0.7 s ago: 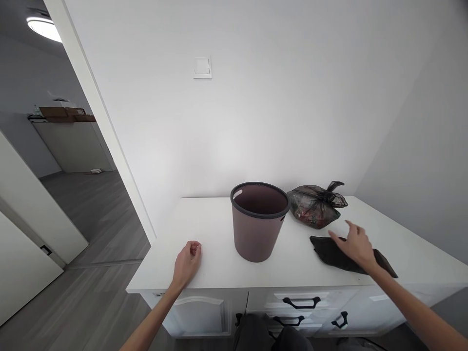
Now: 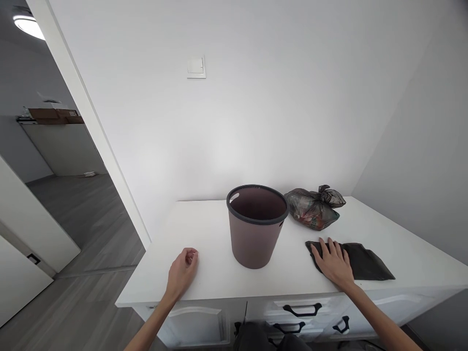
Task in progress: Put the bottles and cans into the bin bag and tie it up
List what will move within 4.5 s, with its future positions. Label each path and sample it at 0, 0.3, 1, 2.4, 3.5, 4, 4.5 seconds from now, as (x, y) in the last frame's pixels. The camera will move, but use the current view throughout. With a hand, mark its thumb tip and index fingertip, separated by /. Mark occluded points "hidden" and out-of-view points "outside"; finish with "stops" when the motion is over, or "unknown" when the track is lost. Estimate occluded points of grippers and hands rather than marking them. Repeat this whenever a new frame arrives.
black bin liner: (351, 260) (339, 269) outside hidden hidden hidden hidden
left hand: (197, 253)/(197, 256) (196, 255)/(196, 258) (228, 302)/(230, 297) outside outside (219, 329)/(225, 306) outside
right hand: (314, 250)/(321, 241) (302, 257)/(305, 244) (333, 333)/(310, 305) outside (461, 343)/(401, 300) outside outside

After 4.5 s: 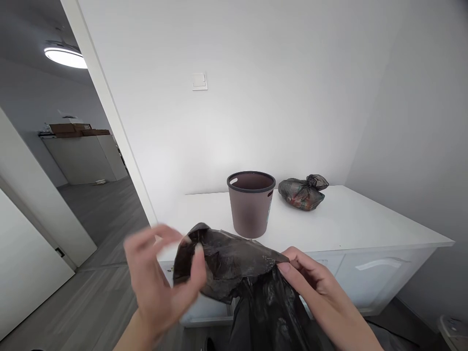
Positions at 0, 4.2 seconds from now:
black bin liner: (245, 283) (245, 190)
left hand: (204, 249)/(195, 228) (220, 169)/(230, 180)
right hand: (280, 259)/(282, 284) (260, 165)/(255, 174)

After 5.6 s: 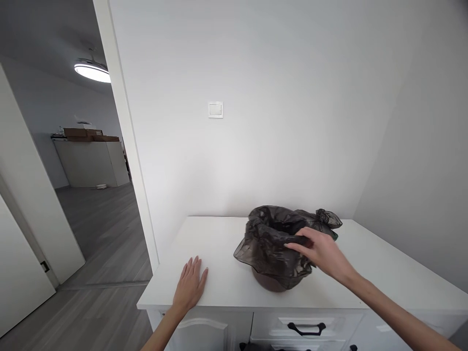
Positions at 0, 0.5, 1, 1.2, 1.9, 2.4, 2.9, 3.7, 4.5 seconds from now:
mauve plastic waste bin: (273, 258) (327, 262) (371, 265) stops
translucent black bin bag: (324, 221) (324, 221) (324, 221) (324, 221) (324, 221) (324, 221) (324, 221) (324, 221) (296, 206)
black bin liner: (276, 244) (331, 247) (384, 250) stops

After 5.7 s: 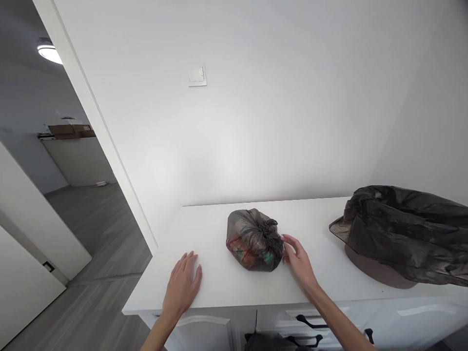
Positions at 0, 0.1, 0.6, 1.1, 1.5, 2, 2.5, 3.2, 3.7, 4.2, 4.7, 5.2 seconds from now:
translucent black bin bag: (254, 240) (254, 241) (256, 244) (259, 245) (251, 251) (248, 261) (247, 260) (258, 268) (247, 273) (246, 278) (250, 276) (250, 265)
left hand: (199, 267)/(199, 257) (199, 268)/(198, 257) (206, 263)/(210, 255) (255, 233)/(263, 230) (247, 246)/(257, 245) (240, 237)/(246, 232) (225, 215)/(216, 218) (242, 265)/(246, 270) (213, 286)/(220, 291) (210, 289)/(218, 278) (248, 318)/(264, 309) (243, 305)/(249, 304)
right hand: (285, 241)/(282, 236) (286, 242)/(283, 238) (283, 253)/(279, 251) (285, 262)/(281, 252) (268, 267)/(269, 252) (285, 299)/(274, 288) (283, 291)/(281, 269) (302, 320)/(287, 313) (249, 303)/(249, 291) (257, 307)/(275, 319) (275, 279)/(288, 299) (313, 286)/(311, 262)

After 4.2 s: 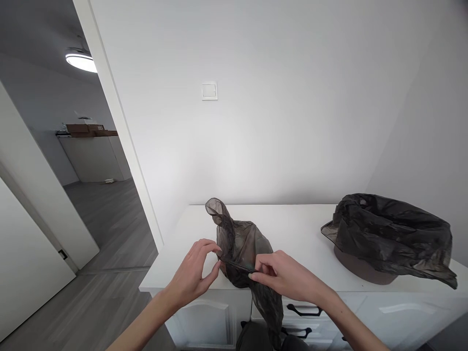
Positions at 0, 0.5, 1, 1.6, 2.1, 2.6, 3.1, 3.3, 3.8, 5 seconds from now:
translucent black bin bag: (246, 256) (249, 255) (250, 250) (253, 261) (253, 263) (254, 260) (251, 253) (249, 252) (250, 256) (264, 269)
clear bottle with teal cap: hidden hidden hidden (233, 256) (238, 272) (235, 266) (174, 217) (179, 214) (186, 218) (186, 218)
clear bottle with teal cap: hidden hidden hidden (265, 250) (265, 250) (265, 250) (265, 250) (265, 250) (265, 250) (284, 263)
left hand: (218, 262)/(224, 254) (246, 280)/(258, 274) (242, 277)/(247, 278) (220, 264)/(229, 248) (229, 279)/(247, 266) (228, 272)/(244, 262) (161, 209)/(164, 204) (176, 204)/(175, 203) (193, 213)/(180, 206) (276, 269)/(287, 252)
right hand: (252, 274)/(266, 283) (266, 253)/(276, 269) (291, 254)/(292, 241) (271, 264)/(257, 241) (264, 276)/(261, 240) (266, 259)/(268, 243) (270, 257)/(271, 250) (271, 259)/(262, 245) (277, 256)/(273, 254) (286, 264)/(294, 269)

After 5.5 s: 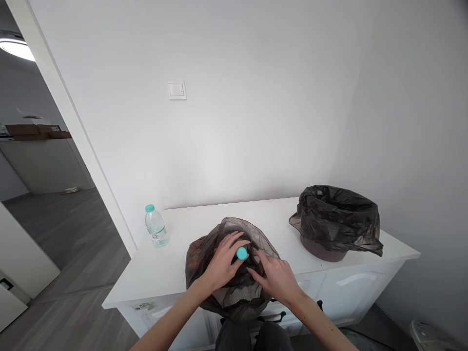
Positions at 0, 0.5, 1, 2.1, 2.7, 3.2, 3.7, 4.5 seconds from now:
translucent black bin bag: (233, 270) (234, 265) (230, 269) (229, 281) (229, 281) (232, 277) (225, 276) (232, 278)
clear bottle with teal cap: (238, 256) (185, 251) (131, 245) (143, 240) stops
orange soda can: (205, 252) (205, 252) (205, 252) (218, 275) (155, 285) (122, 269) (131, 266) (132, 267)
orange soda can: (194, 255) (194, 255) (194, 255) (194, 255) (194, 255) (194, 255) (187, 267) (222, 297)
right hand: (253, 266)/(254, 259) (262, 257)/(261, 251) (236, 271)/(236, 274) (226, 278)/(228, 255) (231, 291)/(226, 283) (218, 273)/(209, 262) (197, 287)/(190, 272) (235, 307)/(230, 281)

